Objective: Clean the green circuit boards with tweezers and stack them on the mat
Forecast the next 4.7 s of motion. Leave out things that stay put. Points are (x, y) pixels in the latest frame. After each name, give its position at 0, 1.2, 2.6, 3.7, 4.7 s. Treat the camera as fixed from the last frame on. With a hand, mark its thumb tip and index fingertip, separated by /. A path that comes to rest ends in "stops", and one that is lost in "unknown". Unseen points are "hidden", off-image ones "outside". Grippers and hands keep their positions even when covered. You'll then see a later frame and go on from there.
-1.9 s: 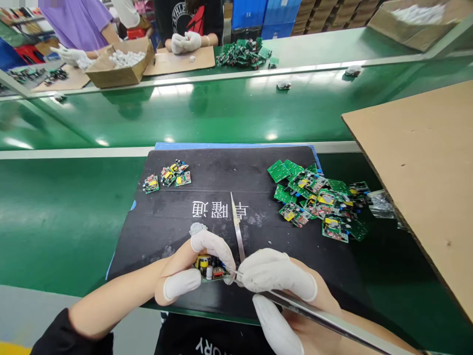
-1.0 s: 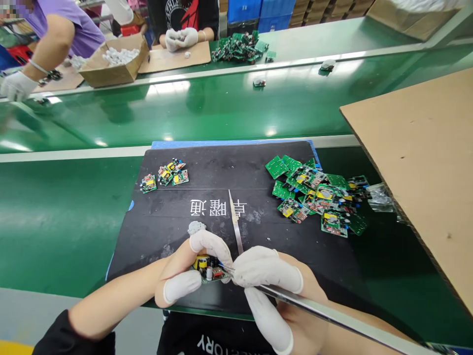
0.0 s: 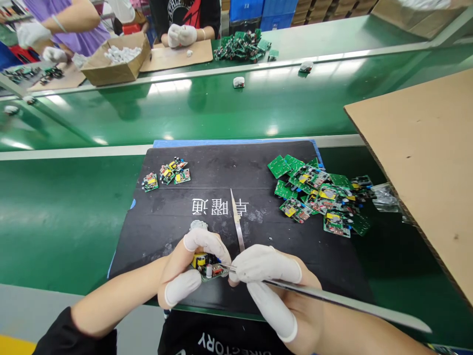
small green circuit board: (209, 266) (209, 266) (209, 271) (191, 238) (206, 257)
long metal tweezers: (325, 297) (320, 290) (274, 313) (304, 257) (306, 304)
left hand: (202, 284)/(222, 262) (205, 287)/(229, 259) (204, 292)/(219, 261) (185, 248)/(196, 224) (206, 278)/(220, 249)
right hand: (250, 277)/(241, 284) (249, 275)/(240, 278) (229, 286)/(227, 292) (253, 256)/(247, 259) (241, 272)/(244, 277)

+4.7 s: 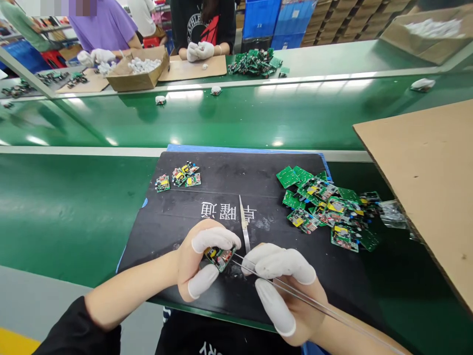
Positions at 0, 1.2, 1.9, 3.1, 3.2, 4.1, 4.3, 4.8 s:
small green circuit board: (220, 256) (224, 260) (225, 257) (211, 213) (211, 216) (216, 234) (222, 241) (222, 243)
long metal tweezers: (318, 306) (316, 297) (292, 299) (251, 249) (251, 260) (303, 290) (292, 290) (291, 290)
left hand: (218, 277)/(234, 250) (227, 271)/(238, 248) (228, 257)/(241, 240) (215, 214)/(216, 199) (218, 216)/(219, 202) (225, 228)/(232, 216) (229, 236)/(235, 225) (230, 239)/(237, 228)
right hand: (253, 274)/(259, 276) (258, 279)/(262, 278) (253, 269)/(246, 265) (229, 237)/(224, 243) (227, 241)/(221, 248) (253, 255)/(250, 254) (253, 257)/(246, 257) (254, 257)/(243, 258)

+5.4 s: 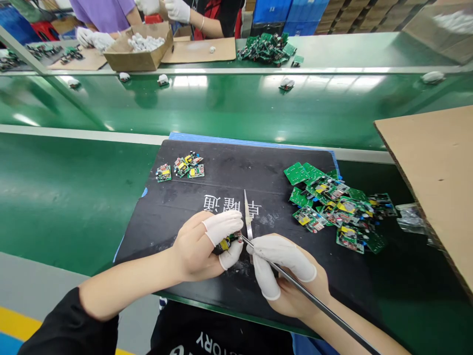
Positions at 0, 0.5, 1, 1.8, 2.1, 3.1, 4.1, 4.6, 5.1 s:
small green circuit board: (228, 242) (229, 242) (229, 240) (219, 235) (223, 237) (208, 248) (213, 253) (212, 248) (209, 255)
long metal tweezers: (309, 296) (311, 294) (295, 299) (252, 266) (310, 264) (314, 322) (318, 336) (307, 309) (297, 309)
left hand: (237, 235)/(244, 225) (236, 235)/(245, 226) (237, 236)/(243, 225) (230, 236)/(232, 221) (235, 247)/(223, 220) (240, 189)/(222, 236) (240, 192)/(221, 243) (234, 187)/(228, 244) (226, 186)/(229, 249)
right hand: (260, 253)/(252, 257) (258, 255)/(254, 258) (250, 264)/(248, 264) (223, 242)/(216, 248) (252, 239)/(250, 239) (261, 280)/(240, 294) (249, 290)/(246, 300) (247, 265)/(235, 280) (234, 278)/(226, 285)

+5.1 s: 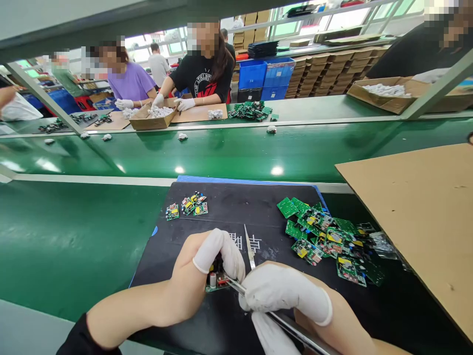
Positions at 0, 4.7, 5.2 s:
small green circuit board: (217, 278) (219, 288) (221, 294)
left hand: (225, 226)/(231, 276) (215, 277)/(223, 291) (217, 292)/(225, 295)

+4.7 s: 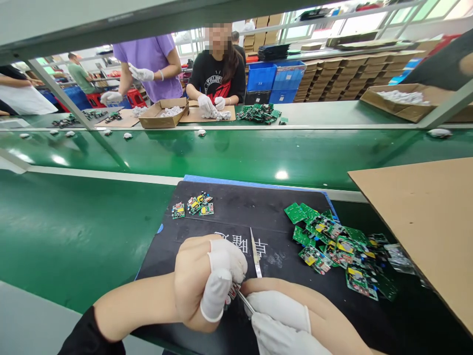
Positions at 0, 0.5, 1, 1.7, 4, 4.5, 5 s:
small green circuit board: (232, 292) (234, 297) (236, 298) hidden hidden (238, 302) (240, 300)
long metal tweezers: hidden (297, 330) (303, 331) (310, 331) hidden (307, 342) (303, 339)
left hand: (231, 280)/(234, 294) (233, 296)/(236, 298) (236, 294)/(241, 298) (245, 293)/(247, 293) (245, 295)/(243, 302) (238, 298)/(239, 307) (244, 303)/(240, 305)

